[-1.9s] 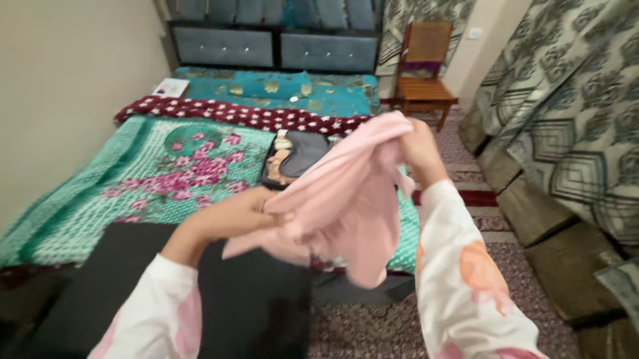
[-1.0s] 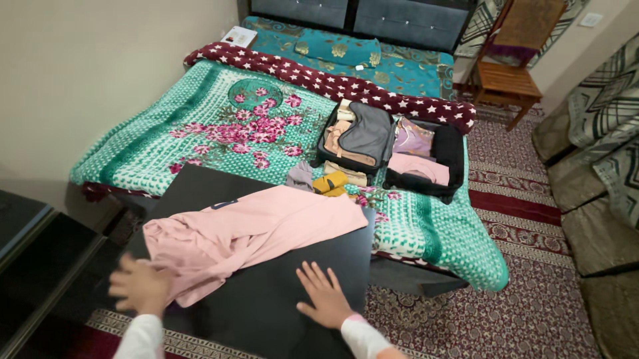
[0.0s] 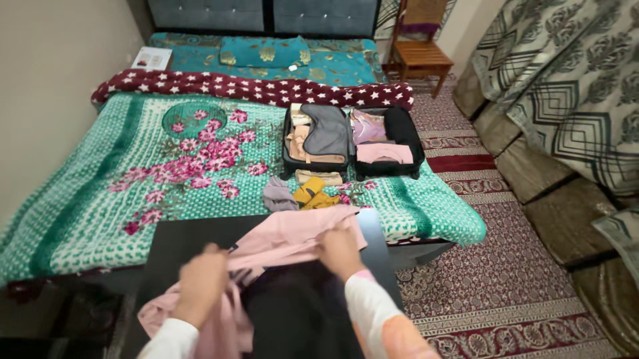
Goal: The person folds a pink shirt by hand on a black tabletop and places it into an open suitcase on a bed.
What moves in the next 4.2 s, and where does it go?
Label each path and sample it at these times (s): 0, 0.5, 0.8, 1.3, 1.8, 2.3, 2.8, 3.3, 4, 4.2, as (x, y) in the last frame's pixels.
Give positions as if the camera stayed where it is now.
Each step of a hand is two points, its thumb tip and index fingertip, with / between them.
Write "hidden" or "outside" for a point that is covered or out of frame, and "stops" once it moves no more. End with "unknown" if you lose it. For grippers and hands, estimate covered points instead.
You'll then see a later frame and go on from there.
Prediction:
pink T-shirt with navy logo and lettering: (265, 254) (263, 157) (289, 235) (284, 302) (286, 313) (265, 302) (254, 289) (254, 300) (275, 316) (276, 317)
left hand: (224, 272)/(221, 267) (157, 143)/(168, 131) (166, 281)/(183, 269) outside (208, 325)/(194, 302) (196, 279)/(180, 263) (196, 250)/(182, 229) outside outside outside
right hand: (317, 250)/(322, 247) (379, 121)/(378, 110) (376, 262)/(376, 260) outside (352, 349)/(342, 324) (320, 305)/(334, 276) (306, 291)/(322, 261) (396, 342)/(415, 327) outside outside

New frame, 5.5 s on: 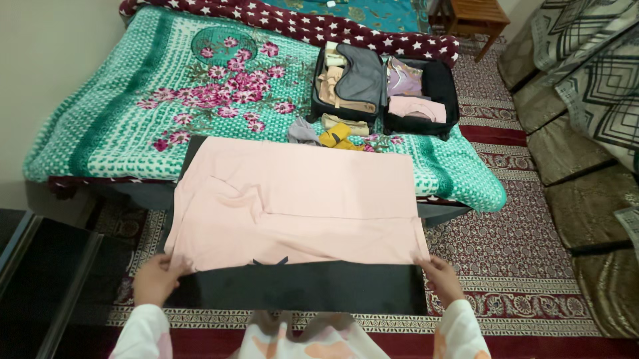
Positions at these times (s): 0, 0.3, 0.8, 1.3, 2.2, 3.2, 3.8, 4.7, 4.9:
pink T-shirt with navy logo and lettering: (298, 207) (295, 207) (293, 213) (290, 217) (293, 218) (282, 210) stops
left hand: (187, 263)/(171, 261) (154, 250)/(161, 256) (157, 262)/(148, 255) (257, 249)/(242, 221) (195, 199)/(187, 195) (190, 244)/(177, 248) (189, 247)/(183, 231) (177, 241)/(172, 222) (167, 241)/(164, 223)
right hand: (418, 262)/(416, 262) (436, 255)/(429, 258) (419, 271)/(422, 270) (323, 271)/(333, 239) (245, 210)/(253, 211) (242, 244)/(250, 255) (244, 248)/(251, 235) (243, 255)/(250, 243) (257, 248)/(262, 239)

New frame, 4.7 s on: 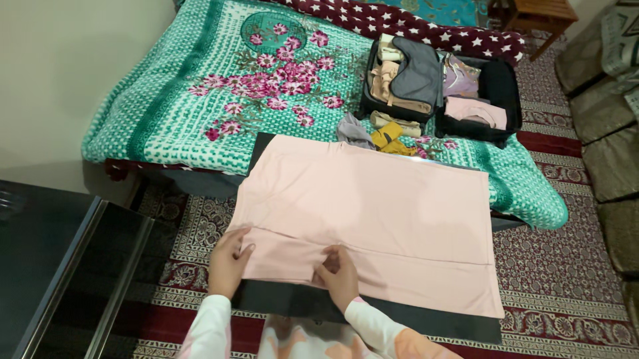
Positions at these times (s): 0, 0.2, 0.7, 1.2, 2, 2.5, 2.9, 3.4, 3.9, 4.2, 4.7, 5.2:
pink T-shirt with navy logo and lettering: (364, 221) (361, 222) (357, 222) (363, 228) (386, 228) (382, 250) (373, 254) (370, 252) (369, 241) (368, 240) (359, 237) (347, 244)
left hand: (254, 247)/(249, 228) (245, 247)/(242, 229) (288, 253)/(280, 223) (331, 208)/(333, 191) (328, 143)/(326, 144) (308, 247)/(312, 242) (290, 209)/(278, 206) (258, 184)/(262, 171) (274, 206)/(245, 186) (277, 238)/(264, 232) (269, 235)/(265, 232) (258, 212)/(268, 205)
right hand: (316, 266)/(323, 255) (329, 260)/(335, 251) (422, 253)/(444, 233) (452, 230)/(452, 207) (460, 191)/(469, 187) (499, 260)/(503, 254) (503, 258)/(497, 251) (423, 234)/(440, 208) (417, 230)/(426, 205) (344, 251)/(339, 240) (327, 238)/(322, 229) (329, 222)/(326, 217)

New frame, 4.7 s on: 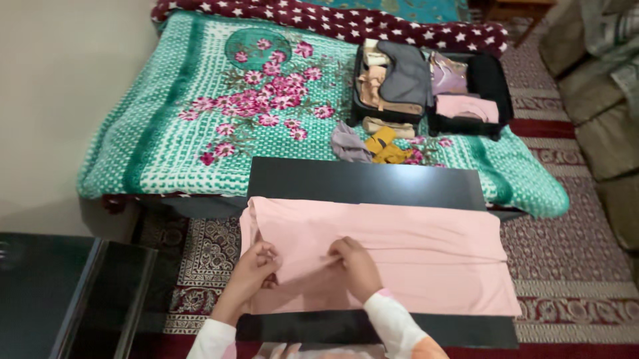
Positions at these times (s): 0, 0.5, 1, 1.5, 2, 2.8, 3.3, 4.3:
pink T-shirt with navy logo and lettering: (371, 257) (359, 264) (369, 259) (364, 264) (365, 258) (377, 255) (363, 249) (338, 259)
left hand: (278, 265)/(274, 261) (266, 243)/(274, 232) (267, 218)/(265, 220) (260, 216)/(254, 211) (325, 227)/(318, 202) (424, 263)/(414, 231) (350, 234)/(382, 232) (298, 261)/(298, 248)
right hand: (338, 262)/(332, 254) (338, 243)/(334, 238) (336, 225)/(340, 214) (348, 227)/(368, 203) (400, 230)/(423, 211) (511, 235)/(510, 241) (382, 246)/(381, 232) (392, 248)/(391, 241)

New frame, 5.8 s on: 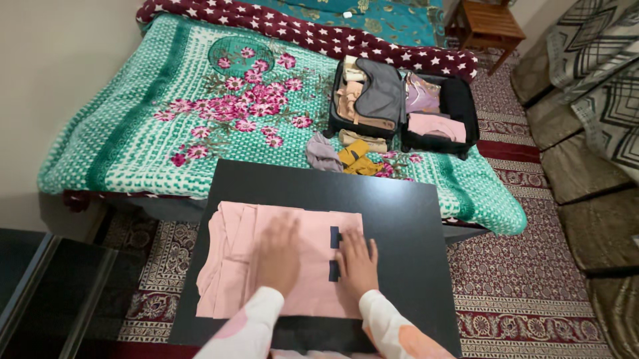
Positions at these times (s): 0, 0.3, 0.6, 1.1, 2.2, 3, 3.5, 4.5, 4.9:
pink T-shirt with navy logo and lettering: (290, 261) (306, 256) (333, 248) (311, 238) (329, 237) (356, 247) (357, 251) (346, 248) (343, 256)
left hand: (294, 242)/(296, 220) (330, 252)/(319, 223) (360, 246)/(351, 216) (275, 227)/(301, 221) (328, 273)/(316, 244) (346, 236)/(334, 207) (325, 237)/(307, 220) (304, 262)/(299, 225) (287, 231)/(301, 226)
right hand: (342, 252)/(351, 228) (365, 249)/(374, 225) (400, 260)/(417, 253) (327, 227)/(336, 209) (352, 239)/(349, 227) (376, 246)/(407, 227) (381, 263)/(423, 244) (386, 271)/(400, 235) (405, 243)/(394, 241)

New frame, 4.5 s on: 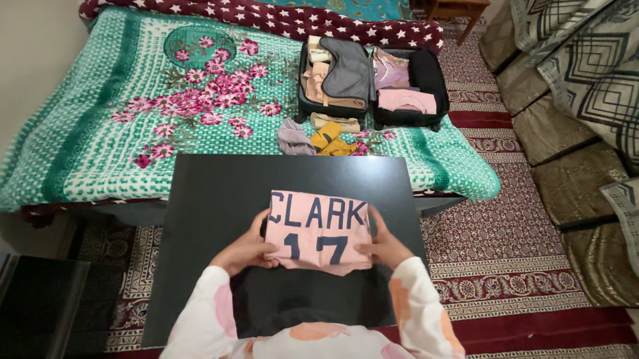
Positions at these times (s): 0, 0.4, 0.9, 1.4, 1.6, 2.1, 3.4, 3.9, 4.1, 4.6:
pink T-shirt with navy logo and lettering: (318, 231) (316, 239) (313, 234) (324, 226) (343, 232) (385, 263) outside (586, 147) (553, 113) (464, 94)
left hand: (275, 250)/(268, 214) (254, 221)/(269, 214) (275, 232)/(262, 233) (278, 222)/(269, 225) (289, 226)/(278, 235) (316, 231)/(322, 237) (608, 227)/(596, 225) (558, 145)/(549, 132) (532, 115)/(521, 102) (448, 98)/(440, 88)
right hand: (359, 249)/(371, 212) (377, 219)/(366, 219) (350, 233)/(357, 234) (372, 217)/(375, 218) (396, 218)/(393, 220) (472, 239)/(454, 249) outside (632, 157)/(619, 151) (590, 127)/(584, 116) (489, 100)/(485, 93)

